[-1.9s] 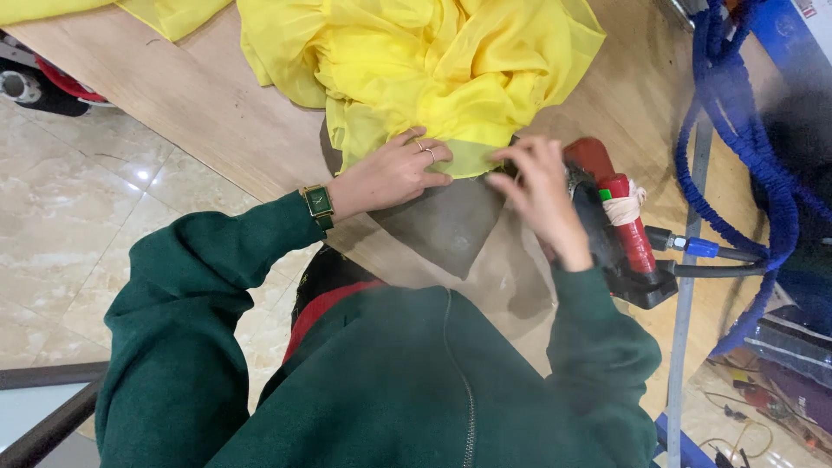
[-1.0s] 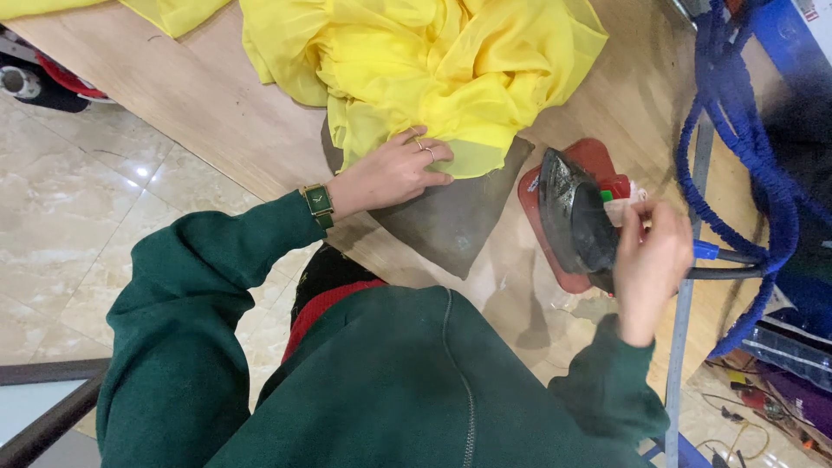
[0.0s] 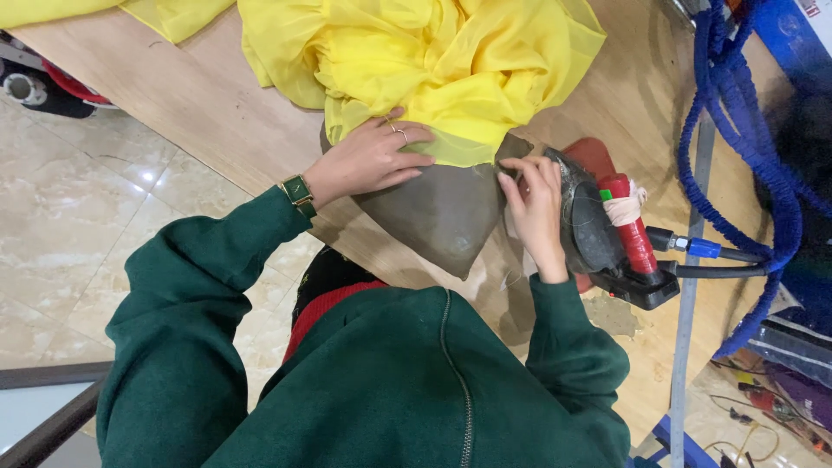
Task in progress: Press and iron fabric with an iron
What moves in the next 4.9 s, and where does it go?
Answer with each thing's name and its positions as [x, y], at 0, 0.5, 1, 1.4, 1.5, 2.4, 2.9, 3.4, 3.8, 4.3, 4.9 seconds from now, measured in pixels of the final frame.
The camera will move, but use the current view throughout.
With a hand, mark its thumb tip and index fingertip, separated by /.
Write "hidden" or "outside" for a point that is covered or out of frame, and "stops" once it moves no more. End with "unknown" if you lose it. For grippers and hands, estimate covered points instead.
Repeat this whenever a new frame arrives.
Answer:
left hand: [420, 172]/[429, 162] [432, 159]/[425, 153] [428, 164]/[422, 158] [429, 163]/[420, 160] [423, 166]/[413, 163] [461, 170]/[453, 167] [458, 159]/[451, 162] [455, 158]/[452, 158] [481, 188]/[478, 170] [478, 169]/[471, 167] [473, 171]/[467, 173]
right hand: [500, 177]/[502, 162] [508, 180]/[515, 182] [521, 182]/[516, 173] [505, 181]/[503, 171] [500, 182]/[498, 173] [489, 185]/[495, 173] [489, 173]/[496, 164] [490, 169]/[495, 165] [495, 169]/[496, 166] [498, 169]/[500, 172] [487, 182]/[495, 172]

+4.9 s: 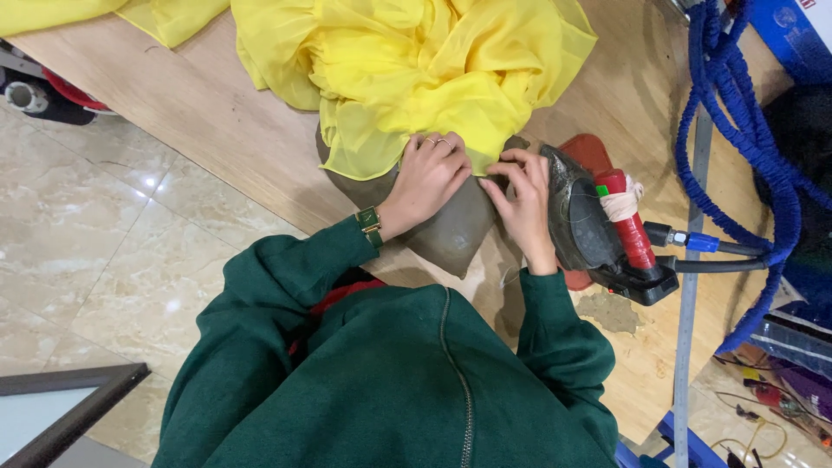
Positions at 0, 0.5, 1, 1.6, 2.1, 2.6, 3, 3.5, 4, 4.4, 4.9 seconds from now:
steam iron with red handle: [608, 229] [608, 229] [608, 229] [608, 229] [608, 229] [608, 229] [608, 229] [608, 229] [605, 230] [574, 242] [563, 235]
left hand: [468, 168]/[462, 170] [467, 177]/[469, 162] [469, 172]/[460, 175] [466, 172]/[460, 175] [465, 172]/[460, 174] [465, 174]/[463, 170] [468, 176]/[479, 178] [469, 177]/[482, 177] stops
right hand: [482, 179]/[490, 168] [481, 172]/[489, 173] [481, 174]/[489, 172] [490, 182]/[499, 168] [492, 175]/[497, 173] [494, 174]/[503, 174] [500, 169]/[506, 169] [495, 198]/[499, 175] [602, 207]/[622, 198] [578, 230]/[599, 207] [567, 226]/[586, 211]

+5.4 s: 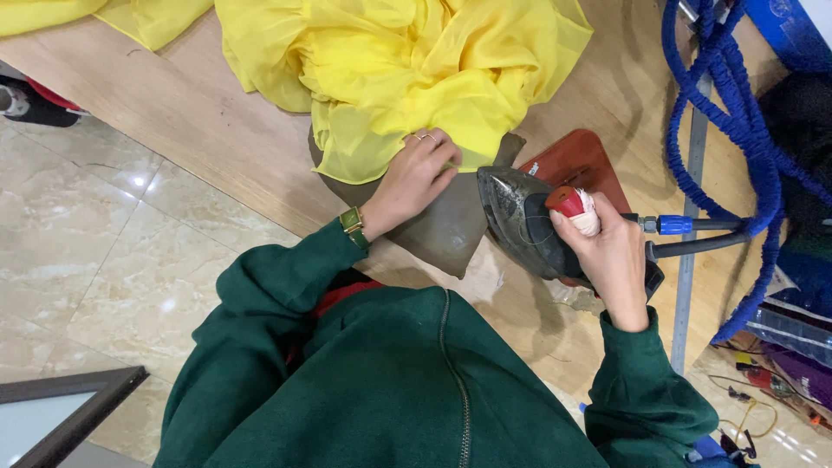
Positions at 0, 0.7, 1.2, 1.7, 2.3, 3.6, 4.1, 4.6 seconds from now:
left hand: [451, 173]/[456, 166] [424, 181]/[425, 170] [401, 175]/[396, 169] [399, 168]/[387, 168] [394, 164]/[383, 167] [404, 173]/[415, 169] [420, 174]/[411, 170] [418, 174]/[410, 165]

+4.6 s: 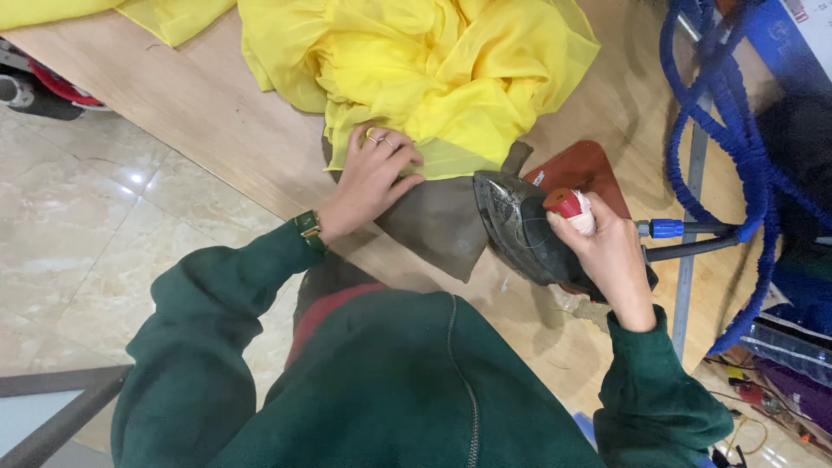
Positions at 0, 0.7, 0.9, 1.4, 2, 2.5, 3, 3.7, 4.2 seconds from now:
steam iron with red handle: [546, 233] [543, 234] [545, 236] [547, 235] [546, 234] [546, 233] [549, 235] [567, 237] [602, 237]
left hand: [421, 177]/[414, 168] [406, 194]/[404, 177] [403, 172]/[390, 167] [409, 171]/[403, 173] [417, 181]/[410, 175] [414, 178]/[410, 170] [411, 171]/[407, 168] [406, 172]/[399, 168] [406, 171]/[398, 166]
right hand: [546, 217]/[566, 214] [548, 219]/[567, 215] [547, 219]/[566, 216] [549, 218]/[568, 214] [549, 219]/[568, 215] [549, 217]/[568, 211] [550, 217]/[570, 214] [565, 222]/[583, 217] [602, 216]/[620, 215]

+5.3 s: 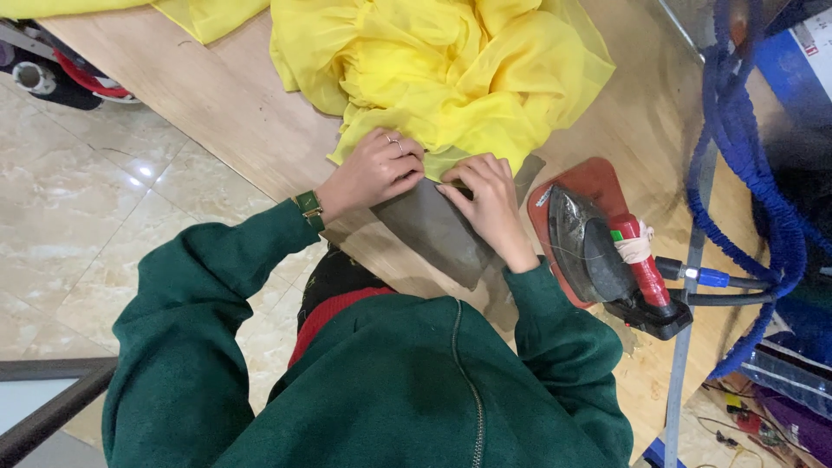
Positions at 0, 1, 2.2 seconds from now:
left hand: [426, 173]/[419, 171] [418, 174]/[436, 179] [417, 175]/[434, 182]
right hand: [438, 187]/[446, 183] [489, 177]/[492, 171] [514, 197]/[520, 191]

